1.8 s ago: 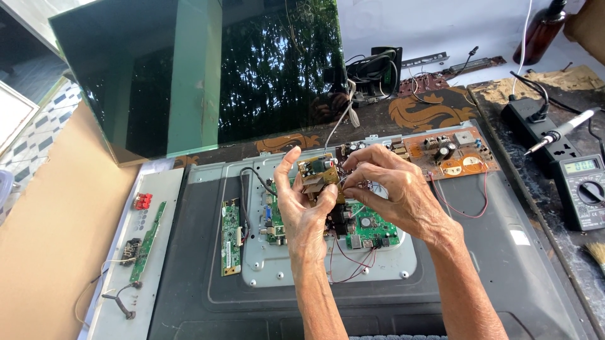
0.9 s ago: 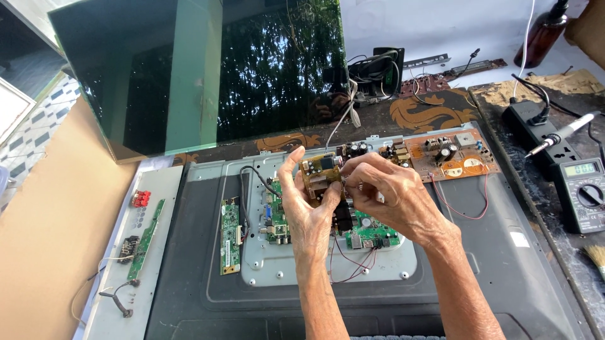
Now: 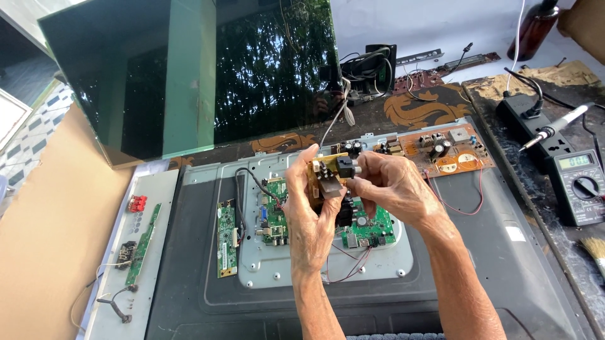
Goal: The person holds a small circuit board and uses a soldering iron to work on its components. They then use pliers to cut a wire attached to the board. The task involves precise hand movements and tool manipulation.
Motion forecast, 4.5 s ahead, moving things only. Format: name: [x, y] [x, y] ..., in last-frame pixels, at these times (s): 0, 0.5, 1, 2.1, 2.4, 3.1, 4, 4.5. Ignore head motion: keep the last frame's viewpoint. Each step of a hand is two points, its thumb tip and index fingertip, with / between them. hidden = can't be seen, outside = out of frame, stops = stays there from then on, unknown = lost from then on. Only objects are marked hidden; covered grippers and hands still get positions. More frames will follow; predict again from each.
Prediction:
small yellow circuit board: [331, 181] [322, 186] [320, 185] [354, 190] [337, 186] [325, 182] stops
left hand: [341, 185]/[313, 149] [335, 184]/[299, 150] [333, 184]/[296, 153] [348, 201]/[346, 173] [338, 191]/[325, 162] [332, 182]/[304, 152] [333, 181]/[307, 151] [334, 185]/[312, 153]
right hand: [350, 184]/[354, 192] [347, 192]/[345, 175] [339, 187]/[344, 187] [361, 184]/[359, 194] [351, 179]/[357, 183] [347, 183]/[348, 181] [344, 184]/[341, 182] [346, 187]/[347, 192]

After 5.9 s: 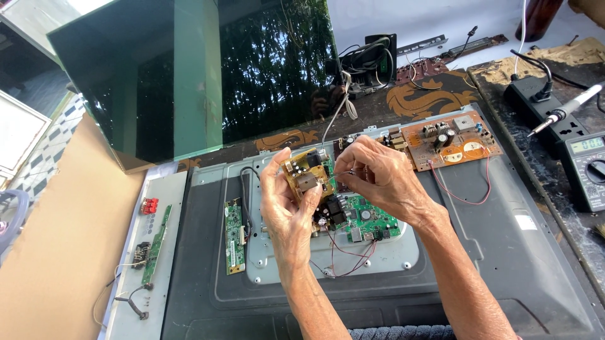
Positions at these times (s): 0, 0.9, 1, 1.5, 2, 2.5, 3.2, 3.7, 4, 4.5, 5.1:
small yellow circuit board: [314, 186] [316, 191] [314, 189] [321, 180] [317, 181] [315, 182] [318, 183] [310, 185] [327, 189] [335, 195] [435, 170]
left hand: [322, 184]/[289, 152] [326, 187]/[294, 149] [324, 185]/[292, 148] [328, 185]/[306, 159] [322, 182]/[296, 149] [323, 183]/[299, 150] [323, 181]/[297, 150] [314, 186]/[286, 152] [327, 187]/[298, 148] [347, 200]/[314, 154] [312, 196]/[286, 160]
right hand: [338, 179]/[340, 173] [332, 180]/[333, 181] [333, 179]/[335, 179] [337, 177]/[354, 177] [332, 175]/[343, 178] [334, 178]/[341, 180] [336, 180]/[338, 178] [349, 175]/[349, 175] [349, 177]/[344, 159] [348, 180]/[339, 167] [462, 147]/[464, 141]

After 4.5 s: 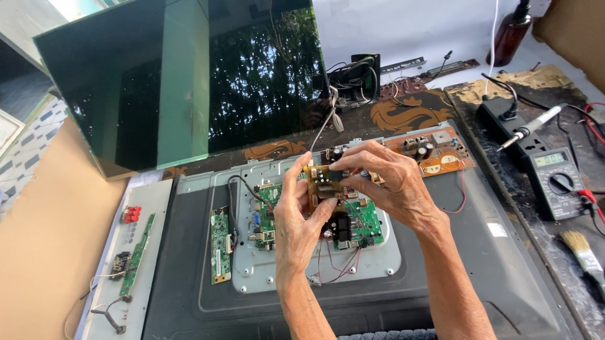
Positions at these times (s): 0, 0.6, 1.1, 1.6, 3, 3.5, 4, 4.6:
small yellow circuit board: [328, 191] [417, 172] [425, 189] stops
thin white wire: hidden [409, 211] [410, 230] [402, 230] [449, 205] [444, 212] stops
left hand: [337, 198]/[307, 155] [307, 191]/[281, 159] [312, 194]/[293, 165] [316, 191]/[301, 167] [317, 186]/[300, 164] [319, 185]/[303, 163] [318, 187]/[302, 165] [331, 188]/[322, 169]
right hand: [338, 179]/[331, 167] [440, 153]/[442, 147] [454, 182]/[460, 178] [419, 234]/[417, 222] [474, 212]/[468, 213] [464, 214]/[464, 216] [473, 217]/[470, 218] [470, 220]/[468, 218]

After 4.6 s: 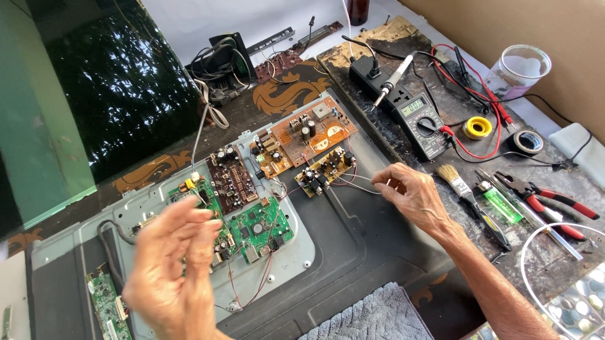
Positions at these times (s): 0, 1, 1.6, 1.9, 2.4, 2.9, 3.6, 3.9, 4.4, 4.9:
thin white wire: [355, 185] [352, 192] [341, 183] [345, 188] [349, 189] [355, 202] [357, 204] [357, 205] stops
left hand: [210, 223]/[192, 203] [354, 197]/[352, 203] [355, 211]/[350, 212] [354, 214]/[351, 212] [356, 212]/[356, 216] [355, 215]/[352, 218] [358, 215]/[354, 221] stops
right hand: [377, 187]/[375, 185] [355, 213]/[356, 207] [385, 197]/[383, 189] [380, 196]/[376, 188] [382, 201]/[372, 196] [371, 200]/[369, 198] [372, 201]/[368, 199] [376, 200]/[375, 195] [375, 203]/[374, 199] [372, 204]/[373, 204]

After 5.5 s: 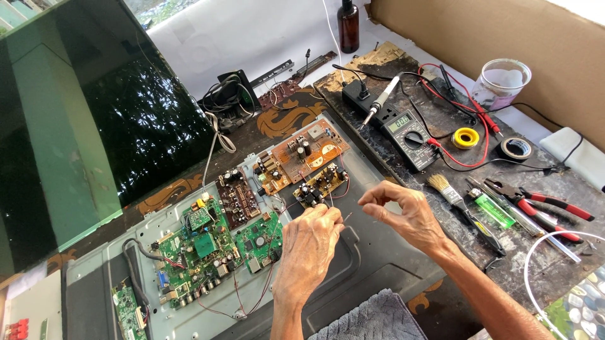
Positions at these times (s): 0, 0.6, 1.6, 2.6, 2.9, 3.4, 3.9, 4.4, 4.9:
right hand: [364, 206]/[362, 206] [355, 215]/[357, 214] [353, 210]/[349, 216] [352, 220]/[346, 214] [346, 222]/[346, 215] [354, 216]/[355, 215] [353, 214]/[356, 211] [351, 216]/[351, 213] [353, 221]/[351, 219]

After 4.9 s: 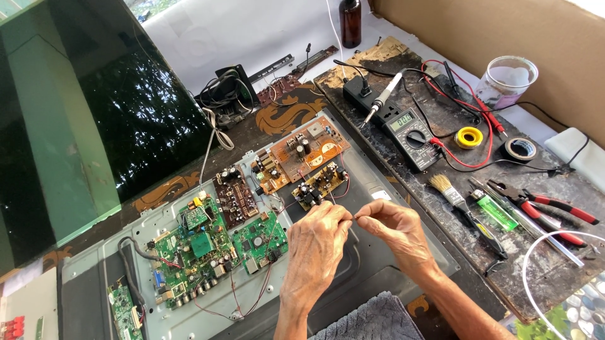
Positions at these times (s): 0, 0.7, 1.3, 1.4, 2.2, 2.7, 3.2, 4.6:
left hand: [347, 220]/[346, 224] [347, 219]/[349, 227] [341, 215]/[345, 228] [342, 215]/[345, 226] [348, 220]/[348, 226] [347, 219]/[347, 225] [349, 219]/[348, 225] [281, 212]/[284, 201]
right hand: [360, 220]/[358, 218] [358, 222]/[353, 216] [359, 217]/[358, 213] [357, 218]/[357, 215] [358, 220]/[355, 216] [355, 222]/[353, 212] [353, 220]/[356, 214] [352, 188]/[354, 188]

